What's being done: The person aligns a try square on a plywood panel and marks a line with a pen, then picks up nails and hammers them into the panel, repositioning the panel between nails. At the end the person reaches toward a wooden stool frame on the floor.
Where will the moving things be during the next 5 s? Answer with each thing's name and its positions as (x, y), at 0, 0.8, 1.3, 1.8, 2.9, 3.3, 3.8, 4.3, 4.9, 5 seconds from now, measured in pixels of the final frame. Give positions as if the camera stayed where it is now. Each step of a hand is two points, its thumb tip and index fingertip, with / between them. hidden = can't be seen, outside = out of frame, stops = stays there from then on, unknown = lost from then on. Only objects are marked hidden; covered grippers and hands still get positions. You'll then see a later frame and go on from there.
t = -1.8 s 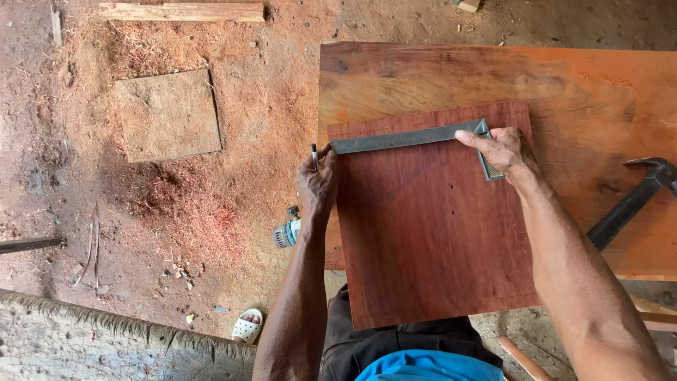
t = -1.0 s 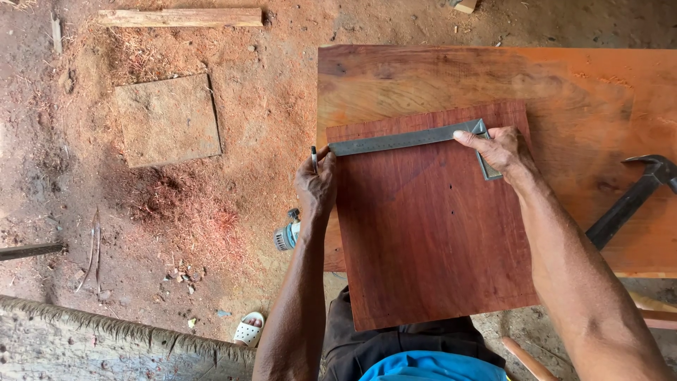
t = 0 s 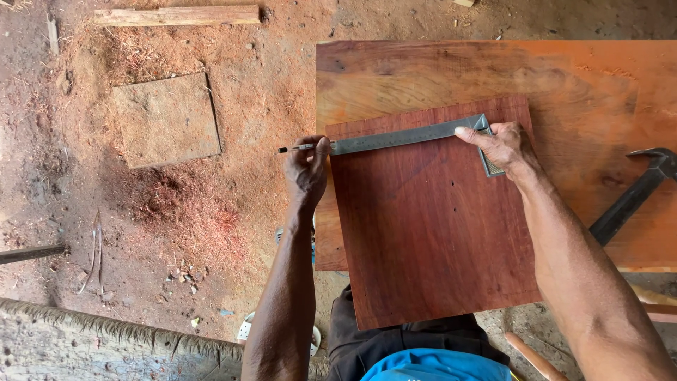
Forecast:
metal try square: (423, 134) (424, 134) (424, 133) (425, 133) (423, 133) (396, 137) (355, 158) (351, 176) stops
pen: (305, 147) (307, 145) (308, 144) (308, 144) (278, 178) (341, 203) (366, 255) (378, 282) stops
left hand: (326, 139)/(326, 140) (326, 137)/(326, 138) (326, 135)/(326, 137) (327, 135)/(328, 137) (287, 165)/(302, 172) (342, 207)/(334, 187) (358, 244)/(348, 232) (367, 269)/(358, 247) (368, 267)/(352, 247) (364, 270)/(352, 247)
right hand: (461, 134)/(471, 144) (460, 134)/(470, 143) (459, 133)/(468, 140) (460, 134)/(468, 138) (460, 134)/(482, 147) (426, 123)/(459, 122) (363, 113)/(367, 101) (349, 132)/(353, 111) stops

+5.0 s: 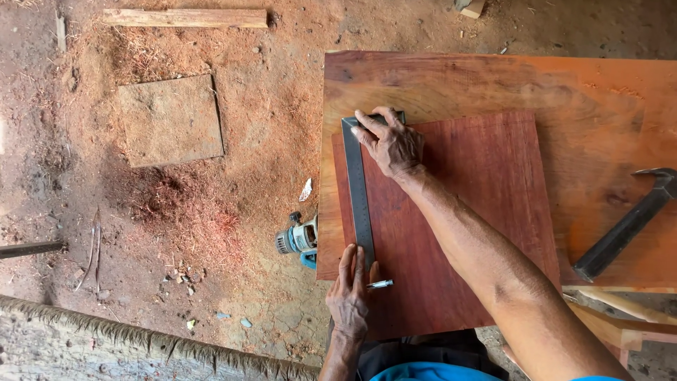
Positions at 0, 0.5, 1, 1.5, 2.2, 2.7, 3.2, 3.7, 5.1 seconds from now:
metal try square: (357, 176) (356, 174) (354, 175) (357, 179) (356, 179) (357, 179) (356, 178) (358, 179) (476, 257)
pen: (379, 285) (379, 283) (378, 286) (313, 174) (322, 156) (334, 202) (339, 209) (313, 239) (339, 306)
left hand: (368, 271)/(357, 247) (362, 274)/(358, 246) (372, 265)/(358, 247) (318, 156)/(328, 158) (334, 140)/(334, 138) (346, 186)/(345, 182) (348, 195)/(346, 189) (302, 222)/(307, 220) (353, 300)/(341, 282)
right hand: (353, 134)/(359, 115) (352, 133)/(359, 113) (351, 134)/(359, 114) (350, 143)/(360, 116) (350, 142)/(360, 114) (350, 141)/(360, 113) (351, 141)/(359, 112) (355, 134)/(361, 111) (531, 268)/(544, 266)

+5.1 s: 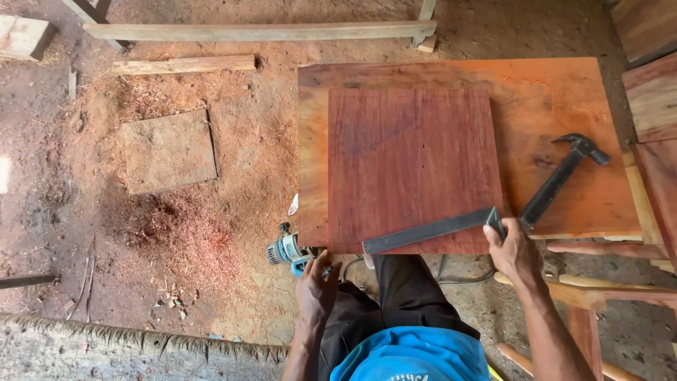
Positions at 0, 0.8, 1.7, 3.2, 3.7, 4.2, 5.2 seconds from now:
metal try square: (444, 226) (423, 248) (412, 243) (410, 240) (407, 239) (412, 241) (412, 242)
pen: (326, 272) (321, 267) (319, 260) (303, 242) (306, 248) (309, 235) (311, 236)
left hand: (338, 265)/(327, 251) (338, 258)/(326, 247) (333, 245)/(330, 238) (312, 233)/(312, 226) (314, 239)/(315, 232) (321, 228)/(321, 228) (324, 231)/(325, 232)
right hand: (488, 225)/(501, 227) (468, 266)/(475, 265) (456, 244)/(456, 249) stops

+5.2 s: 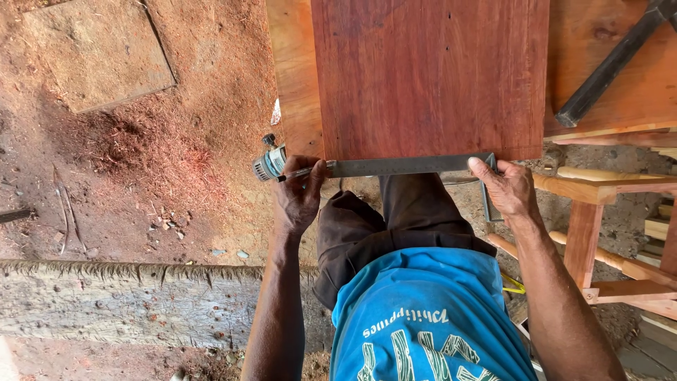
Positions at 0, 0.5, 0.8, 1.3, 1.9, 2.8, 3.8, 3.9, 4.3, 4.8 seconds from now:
metal try square: (423, 165) (423, 165) (424, 165) (424, 165) (502, 112) (344, 114) (342, 115) (342, 114) (344, 117) (348, 125)
pen: (304, 171) (303, 171) (304, 172) (303, 173) (242, 203) (317, 197) stops
left hand: (319, 164)/(320, 165) (319, 164)/(319, 166) (320, 163)/(320, 166) (320, 165)/(319, 168) (245, 191)/(262, 183) (343, 183)/(347, 186) (342, 183)/(346, 186) (343, 183)/(346, 186) (343, 185)/(348, 188) (320, 174)/(332, 171)
right hand: (474, 163)/(474, 173) (474, 163)/(476, 173) (474, 164)/(476, 172) (474, 164)/(475, 173) (536, 152)/(532, 161) (377, 202)/(357, 162) (377, 201)/(355, 164) (376, 201)/(355, 164) (379, 202)/(355, 163) (382, 206)/(355, 163)

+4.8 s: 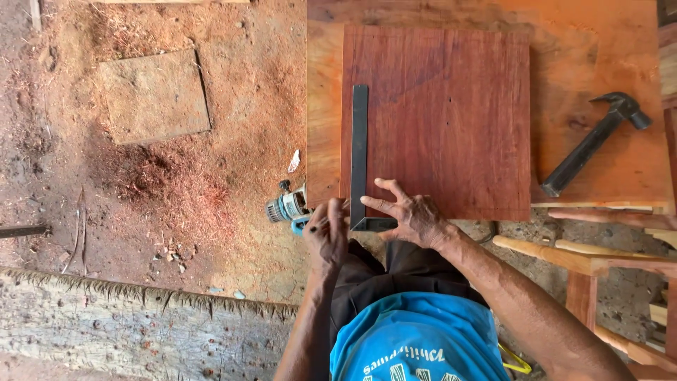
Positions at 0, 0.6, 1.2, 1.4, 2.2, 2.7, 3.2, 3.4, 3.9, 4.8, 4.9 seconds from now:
metal try square: (359, 166) (358, 167) (357, 165) (357, 166) (451, 131) (547, 96) (549, 86) stops
pen: (324, 221) (329, 199) (328, 189) (329, 186) (253, 262) (293, 269) (463, 135) (510, 116) (500, 119) (514, 117) (514, 117)
black claw hammer: (592, 141) (592, 141) (592, 141) (592, 141) (592, 141) (592, 141) (592, 141) (592, 141) (593, 170) (349, 154) (358, 148)
left hand: (332, 203)/(342, 202) (340, 190)/(341, 186) (340, 179)/(341, 175) (341, 177)/(342, 174) (262, 262)/(261, 264) (296, 265)/(287, 260) (461, 155)/(450, 144) (508, 130)/(499, 125) (507, 141)/(506, 135) (347, 184)/(337, 163) (354, 179)/(345, 155)
right hand: (383, 240)/(362, 197) (381, 240)/(361, 200) (379, 240)/(361, 199) (378, 240)/(361, 200) (467, 199)/(466, 186) (529, 160)/(542, 142) (523, 142)/(531, 127) (529, 168)/(572, 150) (566, 197)/(566, 202) (462, 202)/(449, 196) (454, 197)/(439, 194)

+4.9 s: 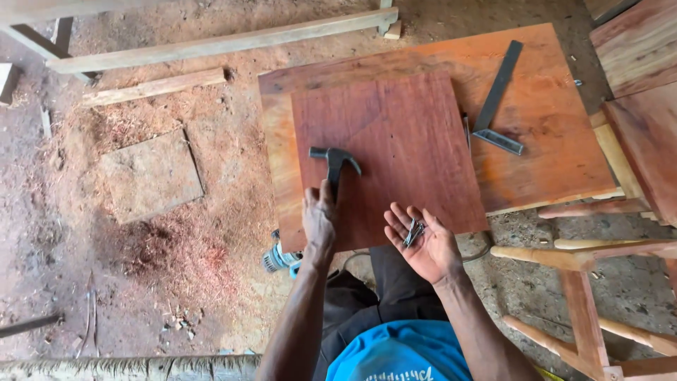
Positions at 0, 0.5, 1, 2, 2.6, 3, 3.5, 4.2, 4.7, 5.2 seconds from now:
black claw hammer: (332, 180) (337, 196) (337, 196) (338, 204) (261, 250) (261, 250) (260, 244) (257, 208) (279, 118) (279, 118)
bunch of nails: (414, 233) (396, 246) (378, 235) (322, 104) (323, 104) (318, 109) (317, 111) stops
left hand: (336, 208)/(323, 188) (387, 256)/(386, 242) (365, 237)/(363, 240) (344, 239)/(323, 231) (286, 269)/(279, 266) (287, 271)/(256, 260) (284, 266)/(249, 251) (281, 240)/(244, 219) (293, 158)/(275, 122) (292, 158)/(269, 127)
right hand: (428, 210)/(412, 209) (404, 221)/(390, 234) (390, 205)/(382, 217) (319, 108)/(317, 106) (313, 105)/(312, 104) (304, 108)/(303, 105) (303, 111)/(302, 107) stops

